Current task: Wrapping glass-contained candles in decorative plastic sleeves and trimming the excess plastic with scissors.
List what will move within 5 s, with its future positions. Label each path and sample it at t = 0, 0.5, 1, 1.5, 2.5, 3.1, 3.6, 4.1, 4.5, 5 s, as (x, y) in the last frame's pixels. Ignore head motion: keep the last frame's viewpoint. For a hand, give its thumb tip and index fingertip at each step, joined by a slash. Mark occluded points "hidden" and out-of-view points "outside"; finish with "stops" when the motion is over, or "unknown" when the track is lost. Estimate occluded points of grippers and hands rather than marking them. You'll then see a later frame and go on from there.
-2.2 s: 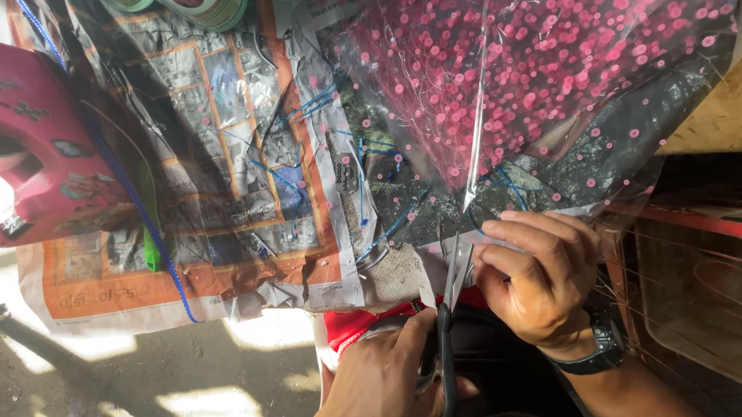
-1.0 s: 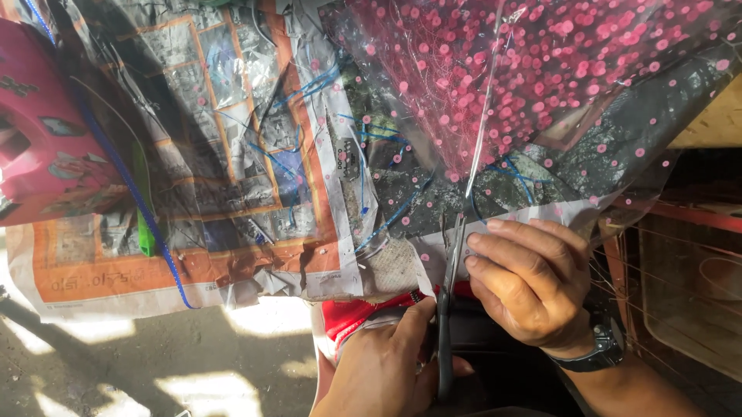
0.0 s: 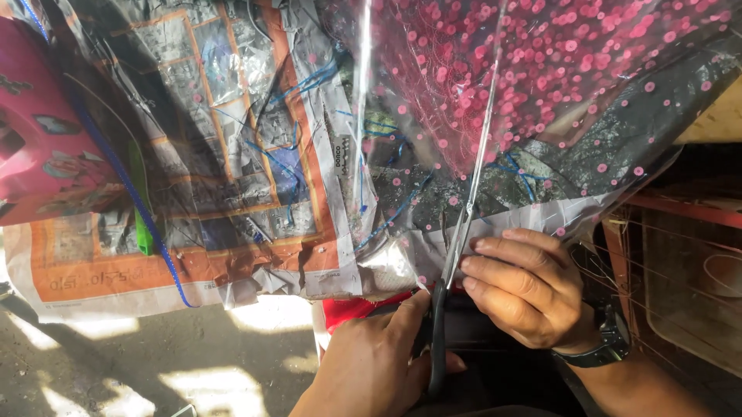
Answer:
black-handled scissors: (442, 290) (441, 292) (439, 301) (443, 297) (446, 292) (446, 295) (435, 312) (440, 313) (443, 300) (442, 293)
clear pink-dotted plastic sheet: (464, 145) (465, 151) (459, 159) (466, 155) (465, 161) (462, 169) (445, 186) (450, 186) (456, 183) (454, 178)
left hand: (457, 362)/(426, 285) (458, 359)/(423, 287) (456, 362)/(422, 294) (463, 361)/(427, 295) (465, 345)/(428, 304) (467, 356)/(432, 295) (453, 371)/(422, 286) (454, 378)/(424, 289) (460, 363)/(437, 272) (453, 356)/(432, 267)
right hand: (475, 286)/(471, 283) (473, 295)/(467, 291) (471, 309)/(471, 302) (488, 152)/(472, 88) (472, 152)/(462, 90) (460, 173)/(455, 108) (453, 191)/(446, 126) stops

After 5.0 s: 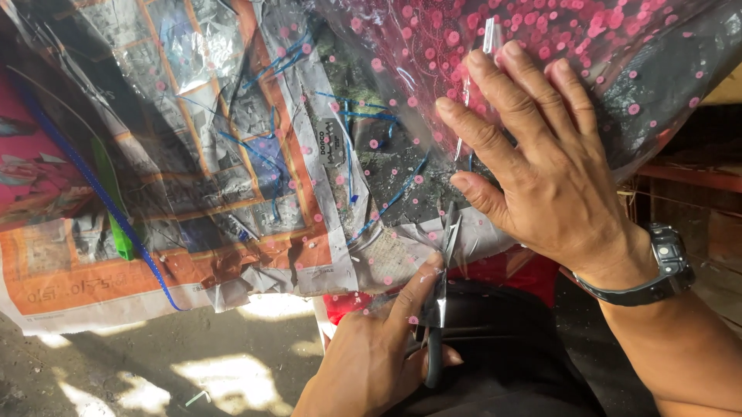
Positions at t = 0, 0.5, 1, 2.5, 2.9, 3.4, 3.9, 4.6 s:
black-handled scissors: (439, 287) (436, 287) (438, 279) (444, 274) (447, 276) (447, 268) stops
left hand: (453, 352)/(428, 261) (428, 331)/(431, 267) (448, 343)/(422, 255) (461, 339)/(418, 245) (466, 340)/(429, 278) (462, 331)/(428, 272) (467, 339)/(430, 273) (466, 336)/(433, 273)
right hand: (451, 180)/(438, 100) (448, 178)/(438, 102) (448, 177)/(435, 102) (458, 171)/(438, 110) (456, 171)/(442, 104) (462, 167)/(445, 104) (474, 166)/(461, 98) (478, 168)/(493, 80)

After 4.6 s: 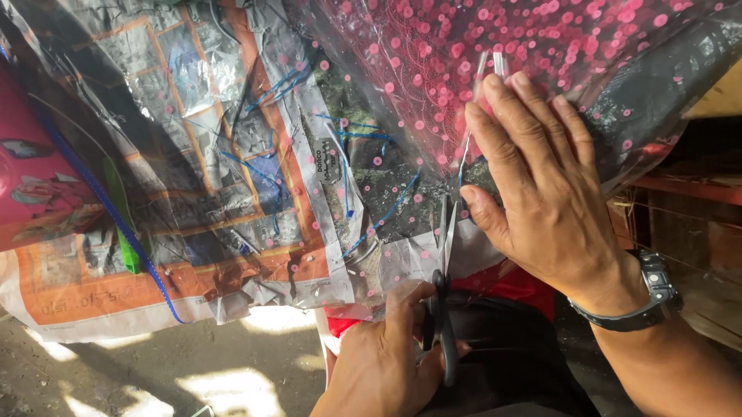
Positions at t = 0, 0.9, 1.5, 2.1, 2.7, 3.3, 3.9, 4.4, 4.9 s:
black-handled scissors: (441, 283) (444, 285) (444, 277) stops
clear pink-dotted plastic sheet: (441, 176) (445, 176) (446, 178) (445, 178) (447, 182) (443, 189) (443, 193) (446, 199) (444, 200)
left hand: (457, 347)/(424, 286) (457, 349)/(427, 289) (456, 341)/(425, 286) (455, 335)/(429, 281) (458, 332)/(430, 276) (457, 334)/(429, 279) (447, 331)/(429, 277) stops
right hand: (460, 187)/(470, 105) (471, 182)/(469, 114) (470, 185)/(467, 115) (467, 186)/(465, 115) (465, 193)/(463, 123) (460, 207)/(460, 135) (461, 214)/(463, 144) (463, 223)/(458, 169) (466, 225)/(457, 145)

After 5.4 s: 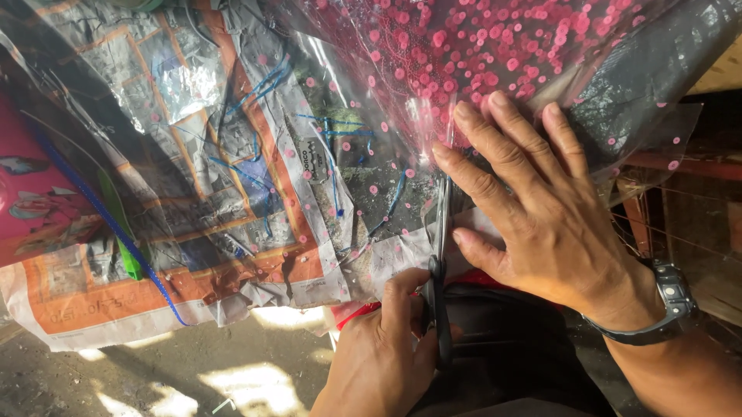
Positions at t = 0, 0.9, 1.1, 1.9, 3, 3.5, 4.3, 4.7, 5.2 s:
black-handled scissors: (437, 268) (438, 265) (437, 264) (436, 267) (435, 262) (436, 263) (436, 260) (437, 259) (378, 239)
clear pink-dotted plastic sheet: (429, 203) (425, 210) (423, 210) (405, 222) (385, 235) (363, 244) (339, 253) (335, 253) (262, 260)
clear pink-dotted plastic sheet: hidden hidden hidden hidden hidden hidden (542, 233) (542, 235) (525, 209)
left hand: (443, 332)/(421, 276) (433, 331)/(423, 275) (432, 331)/(422, 276) (432, 329)/(422, 278) (429, 328)/(424, 274) (437, 325)/(423, 271) (425, 329)/(419, 263) (426, 324)/(419, 261) (397, 308)/(376, 248)
right hand: (454, 228)/(436, 147) (449, 239)/(434, 161) (450, 240)/(436, 160) (446, 253)/(420, 189) (451, 263)/(415, 211) (441, 269)/(407, 225) (444, 274)/(402, 239) (440, 283)/(403, 238) (479, 230)/(467, 205)

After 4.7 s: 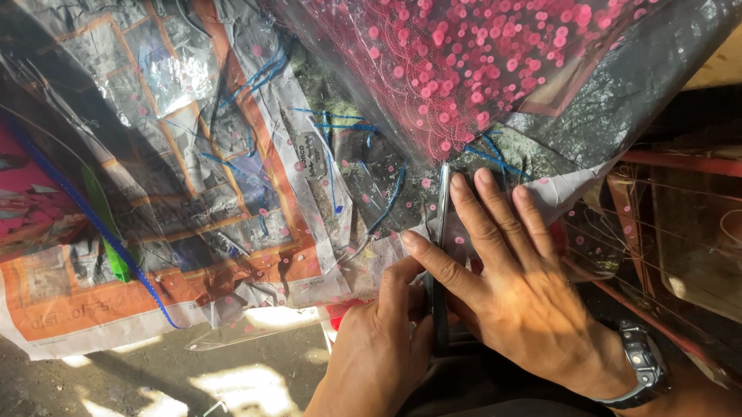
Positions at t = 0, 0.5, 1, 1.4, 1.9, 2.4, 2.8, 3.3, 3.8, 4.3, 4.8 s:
black-handled scissors: (438, 255) (382, 234) (369, 247) (368, 245) (376, 395) (65, 207) (134, 155) stops
clear pink-dotted plastic sheet: (336, 249) (260, 257) (260, 257) (260, 257) (260, 257) (260, 257) (323, 139) (310, 123) (96, 365) (93, 378) hidden
clear pink-dotted plastic sheet: (545, 229) (532, 201) outside outside stops
white candle in glass: hidden hidden outside outside outside outside outside outside outside hidden (323, 97)
left hand: (427, 321)/(420, 258) (400, 305)/(377, 245) (380, 320)/(365, 253) (375, 321)/(365, 247) outside/(342, 388) (77, 285)/(25, 271) (115, 239)/(99, 212) (200, 293)/(209, 286) (69, 405)/(88, 369) outside unknown
right hand: (443, 279)/(406, 233) (484, 224)/(474, 199) outside unknown

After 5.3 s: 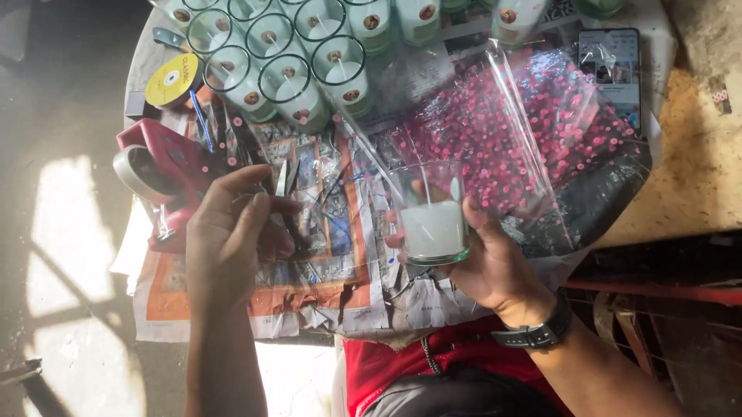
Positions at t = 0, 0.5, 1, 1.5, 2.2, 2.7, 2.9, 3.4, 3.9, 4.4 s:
clear pink-dotted plastic sheet: (319, 174) (391, 216) (349, 208) (357, 219) (369, 243) (395, 234) (392, 235) (305, 253) (327, 247) (385, 251)
white candle in glass: (431, 215) (417, 237) (439, 230) (440, 235) (441, 246) (452, 248) (446, 252) (380, 259) (390, 256) (409, 269)
left hand: (266, 197)/(274, 175) (342, 202)/(362, 165) (268, 222)/(274, 187) (262, 223)/(267, 193) (279, 221)/(285, 200) (264, 246)/(266, 223) (166, 245)/(167, 230) (142, 229)/(159, 230) (167, 256)/(182, 258) (290, 290)/(303, 293)
right hand: (470, 202)/(422, 182) (450, 223)/(403, 224) (520, 202)/(436, 192) (474, 251)/(437, 202) (474, 256)/(439, 209) (480, 260)/(451, 215) (471, 262)/(446, 216) (341, 241)/(336, 194) (365, 248)/(348, 208) (427, 279)/(408, 225)

